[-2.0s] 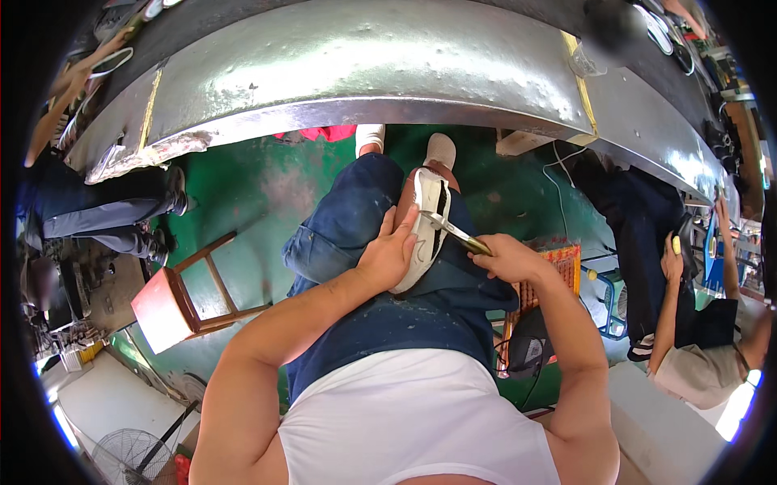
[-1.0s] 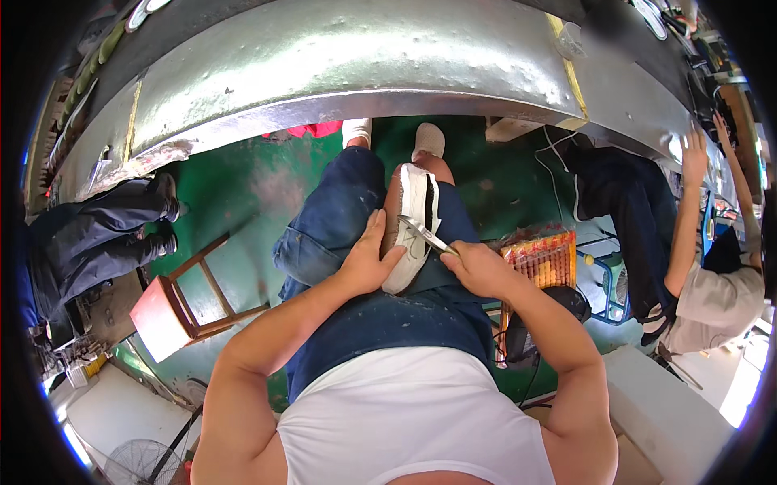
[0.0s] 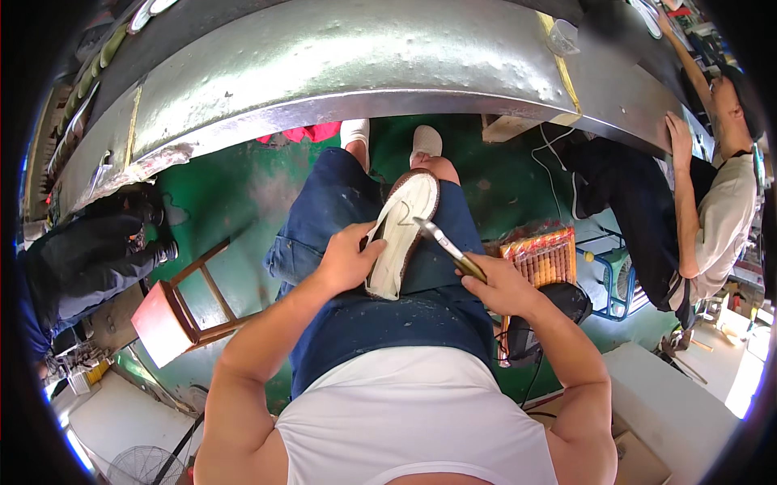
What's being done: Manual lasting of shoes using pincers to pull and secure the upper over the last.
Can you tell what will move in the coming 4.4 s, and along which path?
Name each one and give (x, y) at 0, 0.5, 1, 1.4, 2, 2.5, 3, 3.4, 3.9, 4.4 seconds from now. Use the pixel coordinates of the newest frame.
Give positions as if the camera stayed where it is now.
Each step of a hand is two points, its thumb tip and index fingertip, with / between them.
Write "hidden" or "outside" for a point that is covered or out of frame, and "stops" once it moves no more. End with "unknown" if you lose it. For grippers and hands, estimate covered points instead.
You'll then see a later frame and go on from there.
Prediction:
metal lasting pincers: (449, 249) (442, 229) (427, 240) (448, 239) (449, 212) (421, 266) (427, 287) (444, 287) (463, 218) (493, 53)
brown shoe on a last: (401, 234) (409, 237) (401, 235) (405, 239) (405, 239) (406, 237) (413, 231) (416, 231) (395, 238) outside
left hand: (381, 247)/(377, 220) (390, 216)/(390, 212) (401, 205)/(409, 197) (416, 212)/(417, 203) (421, 217)/(420, 209) (419, 216)/(421, 206) (411, 241)/(402, 204) (407, 272)/(384, 229) (379, 261)/(383, 227) outside
right hand: (466, 279)/(461, 260) (455, 258)/(463, 259) (427, 266)/(424, 270) (459, 265)/(450, 270) (453, 227)/(460, 244) (450, 285)/(451, 263) (456, 298)/(458, 286) (467, 308)/(470, 314) (473, 243)/(479, 227) (505, 77)/(523, 53)

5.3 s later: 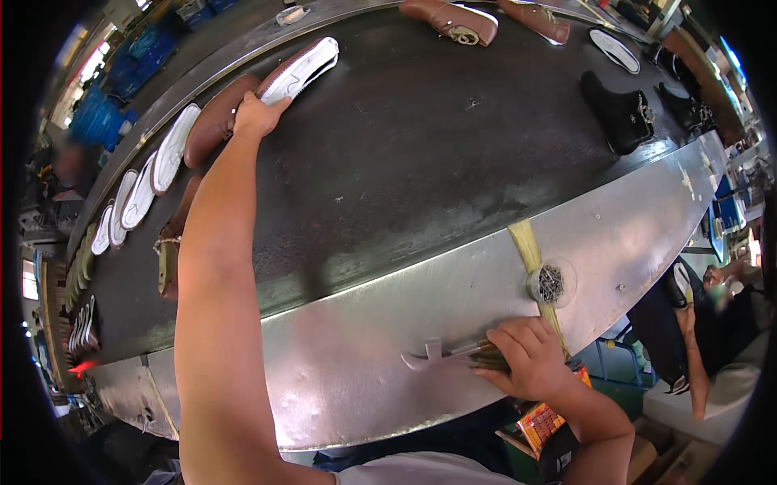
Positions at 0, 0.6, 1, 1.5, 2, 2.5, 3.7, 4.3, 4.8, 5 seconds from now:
metal lasting pincers: (455, 355) (454, 332) (459, 362) (483, 422) (446, 461) (443, 442) (438, 468) (415, 483) (455, 415) (454, 417)
brown shoe on a last: (297, 70) (212, 450) (423, 473) (427, 468) outside (418, 481) outside outside (422, 457) (425, 458)
left hand: (286, 100)/(248, 96) (247, 412)/(243, 360) (419, 474)/(393, 442) (430, 426)/(410, 391) (404, 454)/(396, 424) (408, 440)/(398, 412) outside (431, 476)/(409, 456) (404, 439)/(409, 432) (409, 451)/(420, 437)
right hand: (482, 371)/(492, 334) (478, 348)/(491, 315) (481, 377)/(499, 353) (487, 446)/(488, 432) (452, 478)/(442, 470) (452, 461)/(456, 460) outside/(430, 472) outside/(427, 477) (432, 447)/(443, 420) (438, 448)/(443, 425)

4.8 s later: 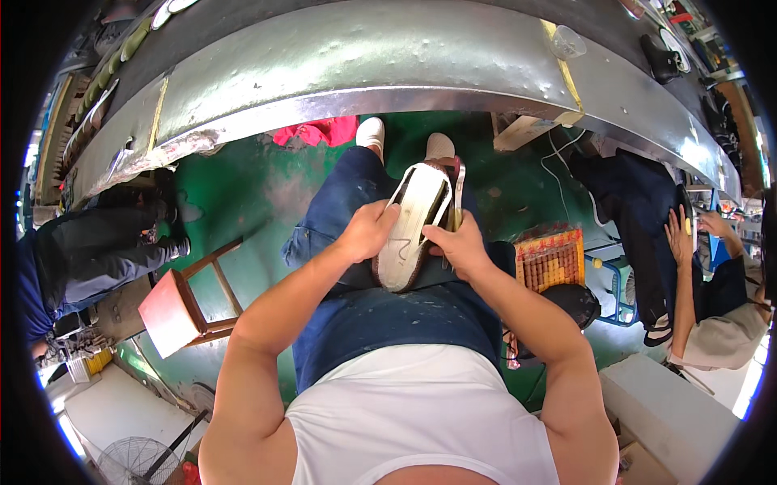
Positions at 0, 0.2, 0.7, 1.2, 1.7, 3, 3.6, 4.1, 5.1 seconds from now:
metal lasting pincers: (458, 198) (457, 200) (445, 246) (429, 248) (456, 225) (490, 219) (458, 234) stops
brown shoe on a last: (412, 226) (415, 228) (426, 227) (421, 225) (425, 226) (415, 196) (422, 223) (430, 226) (429, 228)
left hand: (396, 207)/(400, 212) (397, 222)/(413, 214) (405, 259)/(404, 209) (387, 209)/(399, 210) (412, 229)/(418, 198) (407, 203)/(388, 156) (414, 209)/(409, 201) (424, 215)/(413, 219) (434, 232)/(409, 195)
right hand: (423, 226)/(440, 212) (428, 233)/(439, 216) (467, 268)/(463, 238) (442, 270)/(448, 256) (471, 248)/(476, 239) (489, 233)/(481, 238) (469, 265)/(468, 257) (473, 258)/(481, 258) (475, 255)/(480, 251)

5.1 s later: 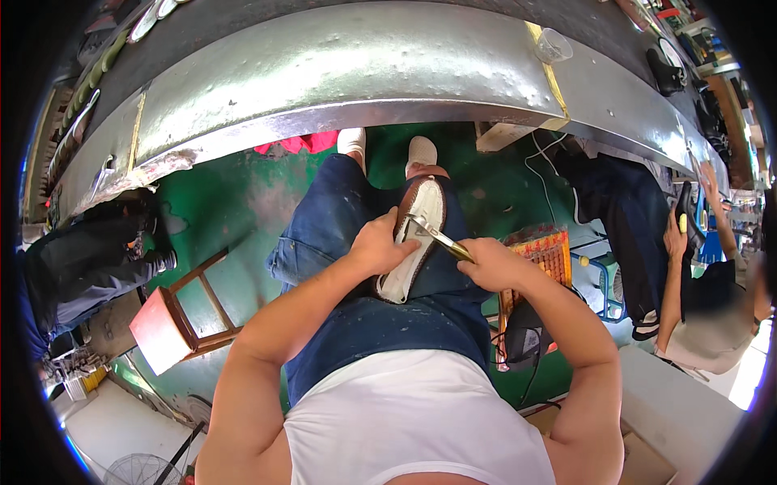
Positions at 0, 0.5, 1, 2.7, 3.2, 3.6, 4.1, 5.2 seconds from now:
metal lasting pincers: (441, 239) (430, 234) (423, 245) (430, 272) (432, 290) (430, 245) (439, 233) (471, 75)
brown shoe on a last: (412, 239) (406, 241) (399, 239) (404, 236) (414, 233) (405, 235) (394, 237) outside
left hand: (417, 243)/(391, 206) (387, 205)/(404, 216) (401, 218)/(401, 208) (409, 238)/(394, 210) (414, 255)/(383, 213) (399, 272)/(373, 229) (386, 271)/(378, 227) outside
right hand: (459, 265)/(464, 260) (444, 255)/(457, 251) (422, 270)/(425, 278) (446, 284)/(454, 284) (446, 300)/(457, 300) (446, 265)/(449, 275) (449, 252)/(457, 242) (485, 95)/(502, 70)

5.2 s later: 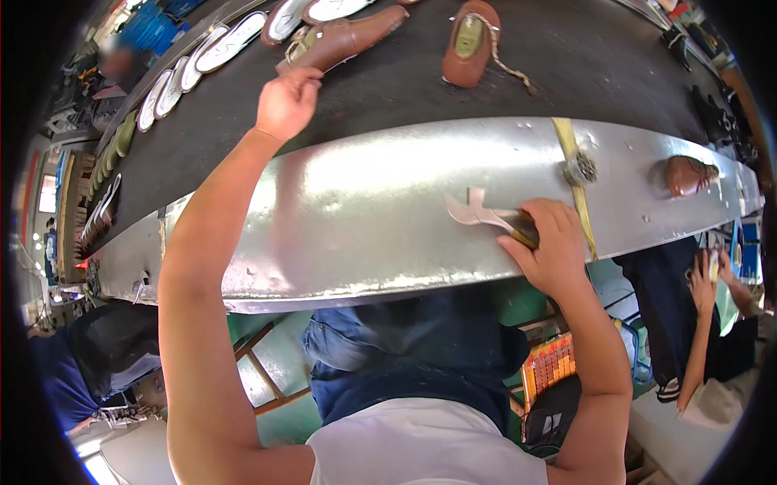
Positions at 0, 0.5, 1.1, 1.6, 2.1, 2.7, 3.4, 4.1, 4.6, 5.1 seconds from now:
metal lasting pincers: (492, 217) (503, 232) (518, 255) (517, 257) (494, 250) (502, 235) (475, 285) (456, 372) (505, 343) (456, 370)
brown shoe on a last: (344, 41) (324, 40) (462, 242) stops
brown shoe on a last: (233, 41) (233, 41) (238, 41) (233, 35) (237, 51) (244, 76) (263, 259) (400, 407) (405, 407) (416, 414)
brown shoe on a last: (204, 57) (204, 57) (204, 57) hidden hidden (212, 75) (203, 234) (212, 242) stops
left hand: (311, 85)/(318, 73) (317, 38)/(310, 46) (216, 61)/(183, 60) (242, 60)/(227, 60) (344, 94)/(342, 86) (223, 93)/(204, 98) (288, 234)/(242, 181) (407, 349)/(390, 307) (402, 346)/(405, 312) (417, 345)/(420, 310)
right hand: (506, 240)/(525, 207) (515, 252)/(533, 218) (519, 267)/(541, 235) (514, 269)/(542, 235) (508, 255)/(531, 221) (515, 249)/(534, 217) (488, 316)/(493, 293) (464, 401)/(465, 390) (498, 355)/(481, 347) (455, 390)/(445, 384)

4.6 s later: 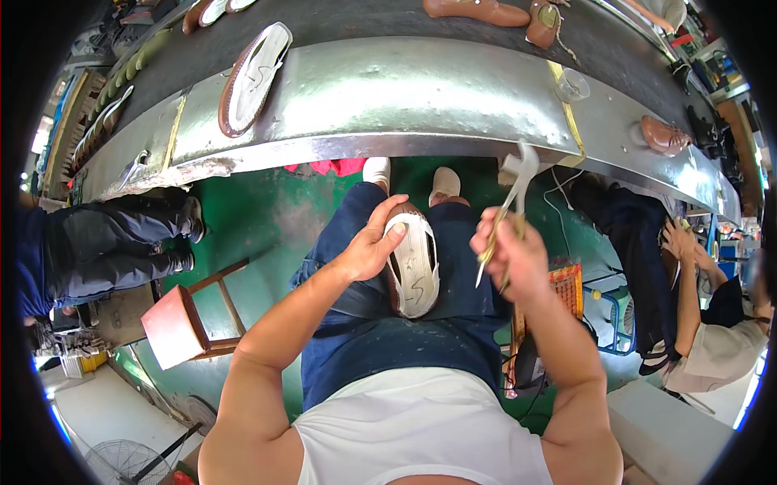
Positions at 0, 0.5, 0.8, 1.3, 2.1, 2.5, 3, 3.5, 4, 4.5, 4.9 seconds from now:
metal lasting pincers: (510, 209) (455, 258) (461, 251) (452, 246) (458, 229) (474, 222) (476, 230) (467, 244) (445, 287) (433, 285) (450, 260)
brown shoe on a last: (410, 261) (421, 260) (422, 260) (421, 260) (428, 260) (434, 262) (434, 266) (424, 266) (435, 263) (425, 258) (429, 255)
left hand: (402, 226)/(406, 201) (419, 220)/(423, 195) (426, 221)/(425, 196) (425, 222)/(427, 199) (436, 231)/(439, 199) (427, 248)/(421, 224) (390, 198)/(390, 203) (408, 268)/(417, 247) (420, 303)/(403, 252) (396, 253)/(398, 248) (415, 271)/(413, 240)
right hand: (504, 220)/(486, 216) (453, 281)/(442, 278) (461, 281)/(456, 279) (451, 268)/(453, 262) (461, 257)/(469, 259) (452, 248)/(454, 244) (457, 269)/(455, 254) (447, 280)/(453, 260) (468, 306)/(466, 281) (455, 305)/(455, 285) (467, 276)/(466, 263)

